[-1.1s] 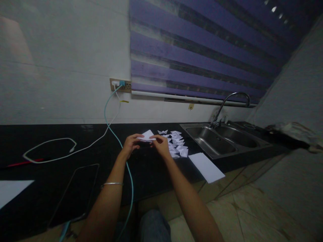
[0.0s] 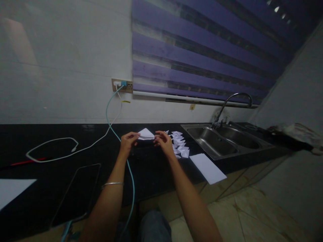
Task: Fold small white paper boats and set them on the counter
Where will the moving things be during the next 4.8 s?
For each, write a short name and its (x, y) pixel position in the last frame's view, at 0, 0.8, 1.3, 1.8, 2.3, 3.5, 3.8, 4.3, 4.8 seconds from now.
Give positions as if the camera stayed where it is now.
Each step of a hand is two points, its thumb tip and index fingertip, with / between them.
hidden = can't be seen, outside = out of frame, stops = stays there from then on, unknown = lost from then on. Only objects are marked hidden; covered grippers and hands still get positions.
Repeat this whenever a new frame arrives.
folded white paper: (146, 134) (145, 135) (147, 135) (147, 136) (147, 136) (150, 139) stops
right hand: (156, 138)/(156, 133) (153, 140)/(152, 139) (154, 138)/(154, 138) (155, 138)/(155, 138) (155, 137)/(155, 137) (154, 137)/(153, 141) (153, 138)/(154, 144) (152, 141)/(152, 136) (153, 139)/(151, 141)

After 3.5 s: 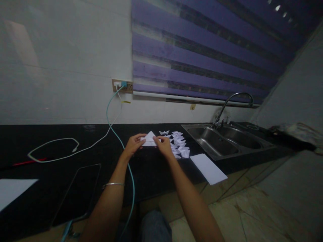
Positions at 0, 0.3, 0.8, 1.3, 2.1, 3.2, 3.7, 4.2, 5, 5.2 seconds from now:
folded white paper: (150, 139) (149, 140) (148, 138) (148, 140) (149, 148) (146, 140) (148, 137) (148, 138) (149, 136) (148, 135)
left hand: (148, 140)/(147, 136) (149, 141)/(149, 139) (148, 138)/(148, 138) (150, 139)/(150, 139) (152, 141)/(151, 142) (145, 135)/(144, 137) (143, 134)/(143, 135) (146, 136)/(144, 142) (145, 135)/(146, 137) (145, 134)/(146, 138)
right hand: (154, 137)/(153, 141) (153, 138)/(154, 144) (152, 141)/(152, 136) (153, 139)/(151, 141) (150, 143)/(148, 143) (148, 144)/(149, 140) (154, 139)/(155, 140) (154, 138)/(154, 138) stops

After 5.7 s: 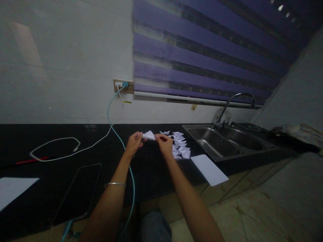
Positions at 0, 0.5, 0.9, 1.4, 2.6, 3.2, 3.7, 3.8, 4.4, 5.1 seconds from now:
folded white paper: (149, 136) (148, 136) (149, 134) (148, 135) (148, 137) (146, 139) (147, 138) (147, 138) (142, 137) (146, 141)
left hand: (144, 133)/(144, 137) (144, 134)/(143, 130) (147, 134)/(143, 129) (151, 138)/(149, 144) (150, 137)/(149, 144) (142, 133)/(143, 143) (145, 133)/(145, 142) (146, 134)/(147, 144) (138, 129)/(142, 135) (147, 134)/(149, 140)
right hand: (156, 136)/(155, 137) (156, 136)/(155, 137) (156, 137)/(156, 138) (154, 137)/(159, 135) (149, 140)/(149, 145) (145, 144)/(145, 148) (144, 145)/(144, 148) (145, 145)/(144, 148) (145, 144)/(144, 141) (153, 137)/(152, 138)

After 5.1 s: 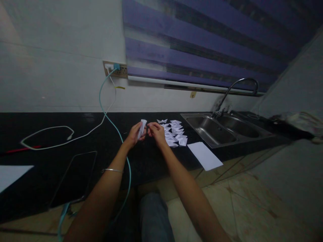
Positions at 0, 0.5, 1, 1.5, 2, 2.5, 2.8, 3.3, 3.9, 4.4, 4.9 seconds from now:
folded white paper: (142, 128) (144, 131) (145, 135) (146, 133) (146, 132) (150, 131) (149, 130) (146, 136) (141, 125) (142, 128) (145, 130)
left hand: (142, 122)/(145, 127) (148, 126)/(148, 130) (149, 130)/(150, 132) (148, 128)/(148, 132) (147, 127)/(148, 130) (149, 129)/(149, 135) (149, 130)/(149, 136) (149, 127)/(148, 131) (138, 118)/(140, 121) (136, 119)/(141, 127) (147, 127)/(148, 134)
right hand: (149, 124)/(148, 126) (148, 126)/(147, 127) (149, 130)/(148, 131) (149, 127)/(148, 128) (148, 127)/(147, 127) (151, 125)/(150, 127) (152, 124)/(151, 128) (148, 127)/(147, 132) (141, 133)/(142, 131) (150, 128)/(147, 125) (148, 130)/(145, 128)

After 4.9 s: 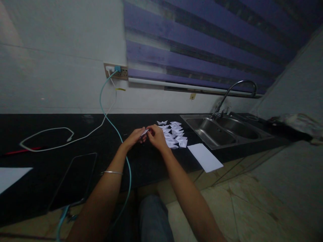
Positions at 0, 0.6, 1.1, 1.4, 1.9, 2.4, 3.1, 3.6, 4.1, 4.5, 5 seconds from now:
folded white paper: (145, 132) (146, 130) (146, 132) (148, 134) (149, 134) (149, 133) (149, 135) (151, 135) (151, 135) (149, 136) (146, 135)
left hand: (147, 129)/(148, 136) (147, 126)/(150, 135) (147, 127)/(151, 136) (148, 129)/(150, 138) (150, 130)/(151, 134) (150, 130)/(151, 135) (149, 128)/(151, 136) (151, 131)/(154, 135) (151, 131)/(153, 137) (150, 137)/(154, 135) (148, 135)/(149, 131)
right hand: (149, 132)/(146, 129) (151, 126)/(149, 125) (149, 128)/(147, 130) (150, 129)/(149, 131) (151, 129)/(148, 129) (150, 127)/(150, 125) (152, 126)/(150, 128) (152, 125)/(150, 126) (152, 125)/(150, 126) (149, 127)/(147, 128) (148, 133)/(148, 127)

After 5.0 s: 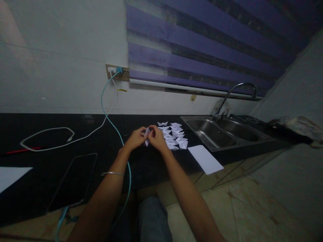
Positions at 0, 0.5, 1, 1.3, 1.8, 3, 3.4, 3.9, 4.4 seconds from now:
folded white paper: (147, 136) (147, 132) (146, 130) (147, 131) (151, 134) (149, 129) (149, 127) (149, 128) (146, 127)
left hand: (148, 136)/(150, 132) (146, 131)/(148, 129) (150, 129)/(150, 132) (152, 133)/(151, 136) (153, 132)/(153, 140) (152, 133)/(148, 141) (150, 132)/(147, 138) (148, 133)/(148, 123) (144, 131)/(145, 127)
right hand: (148, 134)/(148, 128) (153, 131)/(149, 129) (154, 130)/(149, 127) (152, 127)/(151, 127) (152, 129)/(152, 129) (152, 127)/(150, 129) (153, 127)/(151, 134) (152, 127)/(151, 131) (151, 131)/(149, 123)

